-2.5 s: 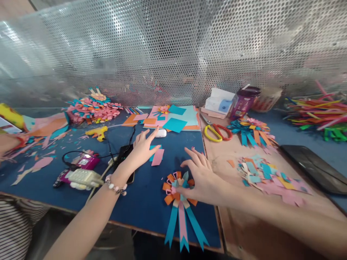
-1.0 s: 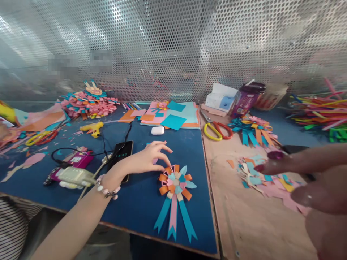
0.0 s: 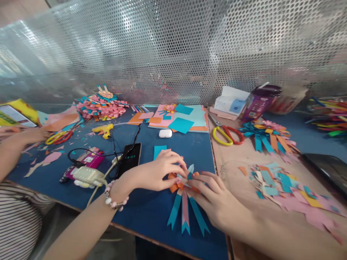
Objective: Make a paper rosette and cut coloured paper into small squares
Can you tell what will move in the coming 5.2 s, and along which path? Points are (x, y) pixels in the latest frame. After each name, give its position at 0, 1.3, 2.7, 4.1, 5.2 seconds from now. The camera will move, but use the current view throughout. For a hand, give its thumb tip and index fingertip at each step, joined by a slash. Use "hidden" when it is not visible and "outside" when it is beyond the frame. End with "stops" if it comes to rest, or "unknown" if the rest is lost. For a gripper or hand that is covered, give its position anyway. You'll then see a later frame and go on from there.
left hand: (178, 180)/(189, 180) (177, 176)/(184, 179) (186, 188)/(186, 176) (189, 188)/(187, 175) (190, 190)/(180, 180)
right hand: (200, 196)/(183, 190) (192, 196)/(186, 192) (195, 179)/(189, 169) (196, 180)/(190, 176) (196, 182)/(194, 185)

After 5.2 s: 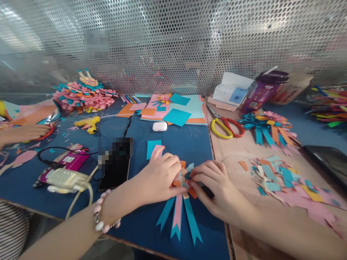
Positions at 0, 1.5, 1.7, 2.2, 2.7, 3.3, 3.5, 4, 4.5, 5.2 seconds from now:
paper rosette with ribbon tails: (181, 188) (181, 188) (181, 188) (181, 191) (182, 191) (181, 207) (183, 204) (188, 171) (211, 144) (294, 109)
left hand: (188, 190)/(176, 179) (185, 189)/(184, 172) (186, 191)/(185, 172) (185, 206)/(189, 169) (187, 199)/(193, 150) (187, 201)/(192, 152) (189, 202)/(194, 153) (185, 166)/(180, 143) (186, 158)/(182, 143) (190, 160)/(192, 151)
right hand: (195, 182)/(192, 186) (195, 187)/(191, 190) (196, 187)/(193, 191) (197, 177)/(193, 160) (197, 175)/(194, 174) (193, 192)/(193, 188) (198, 184)/(191, 177) (200, 160)/(197, 146) (223, 139)/(223, 120) (300, 96)/(300, 94)

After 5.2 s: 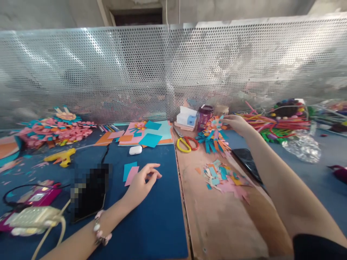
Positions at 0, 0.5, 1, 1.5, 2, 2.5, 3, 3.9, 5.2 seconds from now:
paper rosette with ribbon tails: (216, 129) (210, 137) stops
dark teal paper square: (150, 140) (150, 140) (150, 140) (150, 140) (155, 135) (157, 129) (155, 135) (170, 124) hidden
light blue paper sheet: (162, 131) (162, 131) (162, 131) (162, 131) (162, 131) (162, 131) (162, 131) (162, 131) (152, 123)
left hand: (157, 172)/(160, 166) (157, 174)/(161, 170) (160, 172)/(166, 168) (163, 158)/(167, 154) (140, 144)/(142, 138) (132, 145)/(132, 146) (144, 143)/(149, 144) (168, 160)/(166, 152) (178, 177)/(183, 176)
right hand: (219, 121)/(220, 120) (217, 127)/(217, 126) (205, 114)/(202, 121) (154, 145)/(154, 143) (165, 133)/(163, 128) (167, 132)/(165, 126) (162, 136)/(159, 135) (174, 132)/(170, 129) (159, 123)/(154, 116)

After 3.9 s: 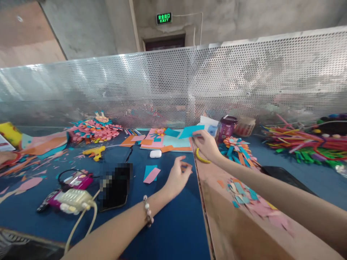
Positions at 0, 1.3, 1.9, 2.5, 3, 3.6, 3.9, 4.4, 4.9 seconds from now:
dark teal paper square: (192, 131) hidden (178, 137) stops
light blue paper sheet: (179, 142) (173, 130) (194, 144) (212, 176) (213, 189) (209, 185) stops
left hand: (190, 166)/(187, 159) (200, 186)/(204, 186) (178, 154)/(182, 153) (198, 172)/(200, 173) (208, 185)/(207, 187) (209, 190)/(206, 187) (203, 182)/(203, 181) stops
right hand: (197, 139)/(192, 136) (179, 130)/(175, 123) (202, 139)/(200, 134) (219, 162)/(204, 167) (213, 173)/(206, 175) (215, 177)/(208, 178) (213, 181)/(207, 179) (212, 183)/(209, 178) (210, 183)/(207, 178)

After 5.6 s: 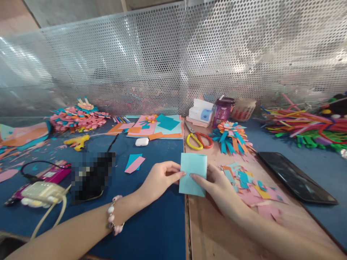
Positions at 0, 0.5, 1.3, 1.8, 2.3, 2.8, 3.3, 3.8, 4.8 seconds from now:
light blue paper sheet: (193, 174) (193, 174) (190, 173) (190, 173) (192, 177) (191, 179) (189, 172) (189, 169) (184, 159)
left hand: (186, 173)/(186, 172) (186, 173)/(185, 173) (183, 171)/(183, 169) (183, 172)/(182, 171) (185, 175)/(182, 175) (185, 175)/(182, 175) (182, 169)/(181, 170) (181, 166)/(179, 167) (178, 160)/(176, 161)
right hand: (193, 172)/(192, 166) (194, 173)/(192, 166) (194, 171)/(186, 167) (197, 169)/(187, 166) (198, 163)/(190, 166) (202, 158)/(194, 165) (196, 166)/(187, 169) (194, 175)/(185, 179) (194, 172)/(187, 164)

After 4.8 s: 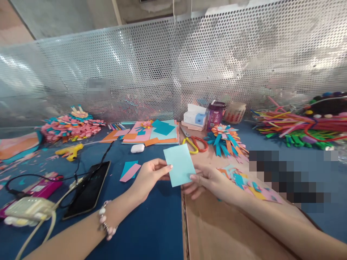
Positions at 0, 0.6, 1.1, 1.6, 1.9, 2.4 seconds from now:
light blue paper sheet: (179, 165) (180, 164) (186, 171) (187, 170) (172, 156) (162, 154)
left hand: (173, 165)/(171, 167) (175, 166)/(179, 168) (175, 172)/(165, 153) (174, 173)/(176, 168) (162, 160)/(164, 157) (153, 153)/(159, 149)
right hand: (189, 177)/(183, 169) (193, 170)/(188, 163) (201, 164)/(206, 174) (201, 158)/(202, 166) (195, 141)/(196, 146) (188, 136)/(190, 139)

